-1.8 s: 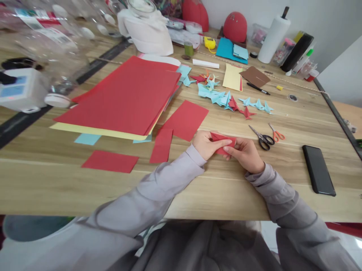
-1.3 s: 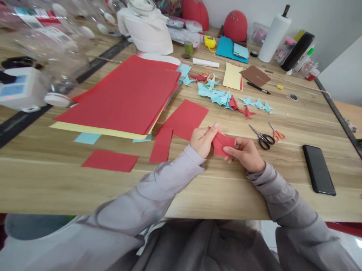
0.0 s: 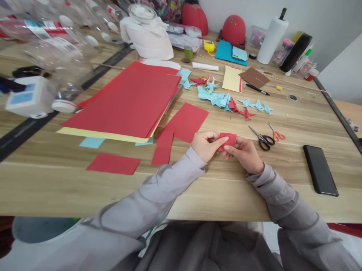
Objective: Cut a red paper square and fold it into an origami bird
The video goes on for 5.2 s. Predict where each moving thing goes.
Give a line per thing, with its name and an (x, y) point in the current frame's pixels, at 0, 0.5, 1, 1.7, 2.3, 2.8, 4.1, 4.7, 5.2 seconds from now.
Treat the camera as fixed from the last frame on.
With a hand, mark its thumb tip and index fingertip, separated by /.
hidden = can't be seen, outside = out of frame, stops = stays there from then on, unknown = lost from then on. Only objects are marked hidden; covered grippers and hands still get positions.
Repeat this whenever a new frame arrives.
small folded red origami paper: (227, 141) (224, 143) (225, 145) (223, 149) (223, 147) (230, 140) (225, 132) (219, 134) (226, 141)
left hand: (231, 137)/(219, 147) (231, 137)/(228, 139) (230, 137)/(226, 142) (233, 141)/(226, 149) (230, 136)/(226, 146) (234, 138)/(218, 148) (225, 128)/(218, 133) (231, 139)/(222, 126) (230, 139)/(227, 129)
right hand: (223, 148)/(222, 144) (223, 149)/(225, 151) (223, 150)/(225, 153) (224, 149)/(225, 156) (223, 150)/(225, 156) (224, 147)/(224, 148) (231, 138)/(232, 141) (229, 147)/(227, 150) (231, 140)/(233, 138)

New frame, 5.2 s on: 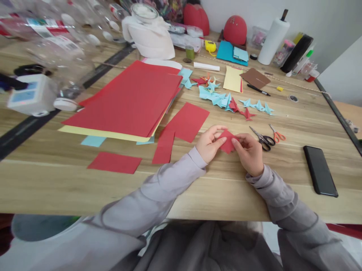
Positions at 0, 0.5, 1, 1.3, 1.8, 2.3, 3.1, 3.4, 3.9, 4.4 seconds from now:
small folded red origami paper: (227, 141) (228, 143) (229, 145) (229, 147) (230, 147) (235, 142) (236, 141) (234, 142) (226, 142) (230, 143)
left hand: (231, 139)/(228, 129) (232, 140)/(228, 132) (233, 141)/(229, 137) (232, 141)/(232, 138) (228, 140)/(233, 137) (237, 150)/(236, 133) (236, 148)/(237, 136) (235, 148)/(237, 136) (230, 139)/(227, 131) (229, 141)/(228, 137)
right hand: (232, 140)/(234, 138) (232, 140)/(234, 137) (231, 142)/(232, 136) (233, 141)/(232, 138) (236, 141)/(235, 137) (239, 138)/(238, 134) (239, 137)/(238, 135) (239, 137)/(238, 135) (231, 142)/(230, 138) (233, 141)/(233, 136)

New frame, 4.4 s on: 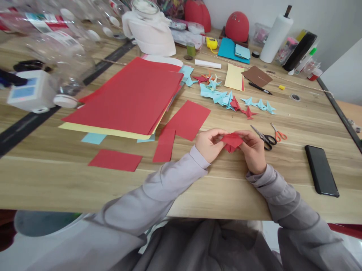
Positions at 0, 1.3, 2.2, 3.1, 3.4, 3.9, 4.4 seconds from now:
left hand: (230, 140)/(230, 135) (232, 141)/(234, 137) (236, 143)/(235, 137) (237, 137)/(234, 138) (236, 139)/(232, 139) stops
right hand: (234, 139)/(235, 135) (228, 145)/(229, 142) (228, 145)/(230, 143) (234, 140)/(233, 140) (232, 141)/(231, 141) (233, 139)/(234, 140) (230, 141)/(232, 141)

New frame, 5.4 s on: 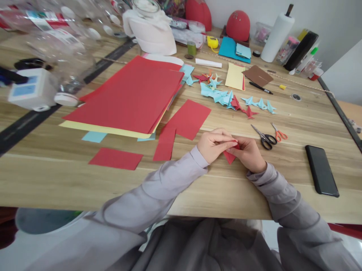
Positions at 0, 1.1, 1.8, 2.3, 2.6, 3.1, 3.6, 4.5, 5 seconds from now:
small folded red origami paper: (230, 153) (230, 155) (230, 153) (230, 151) (231, 152) (230, 151) (232, 146) (227, 138) (228, 142)
left hand: (238, 143)/(239, 142) (241, 147)/(237, 145) (239, 142)/(240, 144) (231, 131)/(234, 136) (236, 143)/(235, 142) (231, 131)/(230, 136) (233, 136)/(232, 136) (230, 136)/(226, 131) (235, 140)/(232, 137)
right hand: (224, 149)/(226, 151) (224, 150)/(227, 152) (224, 149)/(225, 150) (225, 148)/(226, 149) (226, 149)/(228, 150) (225, 148)/(226, 149) (228, 143)/(229, 148) (231, 138)/(229, 143) (230, 140)/(232, 145)

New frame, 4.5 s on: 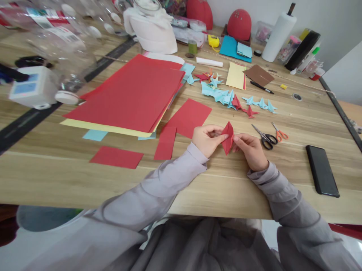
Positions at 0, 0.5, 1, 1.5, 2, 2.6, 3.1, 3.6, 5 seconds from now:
small folded red origami paper: (227, 138) (229, 142) (235, 152) (237, 149) (232, 145) (228, 145) (227, 145) (228, 147) (235, 140)
left hand: (231, 135)/(227, 131) (235, 139)/(233, 136) (231, 143)/(234, 142) (232, 140)/(227, 137) (235, 133)/(230, 133) (233, 135)/(233, 140) (229, 128)/(227, 131) (236, 139)/(228, 143) (243, 150)/(236, 152)
right hand: (232, 138)/(230, 143) (231, 140)/(232, 144) (233, 147)/(237, 149) (236, 146)/(241, 148) (233, 142)/(238, 146) (230, 143)/(234, 147) (229, 145)/(233, 148) (229, 144)/(233, 148) (233, 138)/(236, 148)

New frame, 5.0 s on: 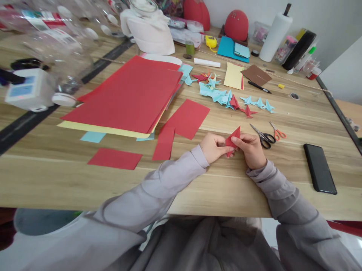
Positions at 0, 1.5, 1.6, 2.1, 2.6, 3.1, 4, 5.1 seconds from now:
small folded red origami paper: (233, 140) (238, 138) (238, 137) (231, 135) (230, 139) (230, 139) (232, 139) (238, 165)
left hand: (241, 150)/(234, 151) (241, 159)/(238, 149) (243, 156)/(239, 150) (235, 136)/(230, 140) (233, 132)/(230, 137) (236, 142)/(230, 140) (234, 137)/(233, 139) (235, 170)/(231, 158)
right hand: (231, 138)/(234, 147) (240, 130)/(238, 142) (239, 130)/(238, 142) (232, 138)/(232, 133) (234, 139)/(238, 139) (232, 136)/(234, 137) (235, 135)/(235, 138) (239, 158)/(239, 155)

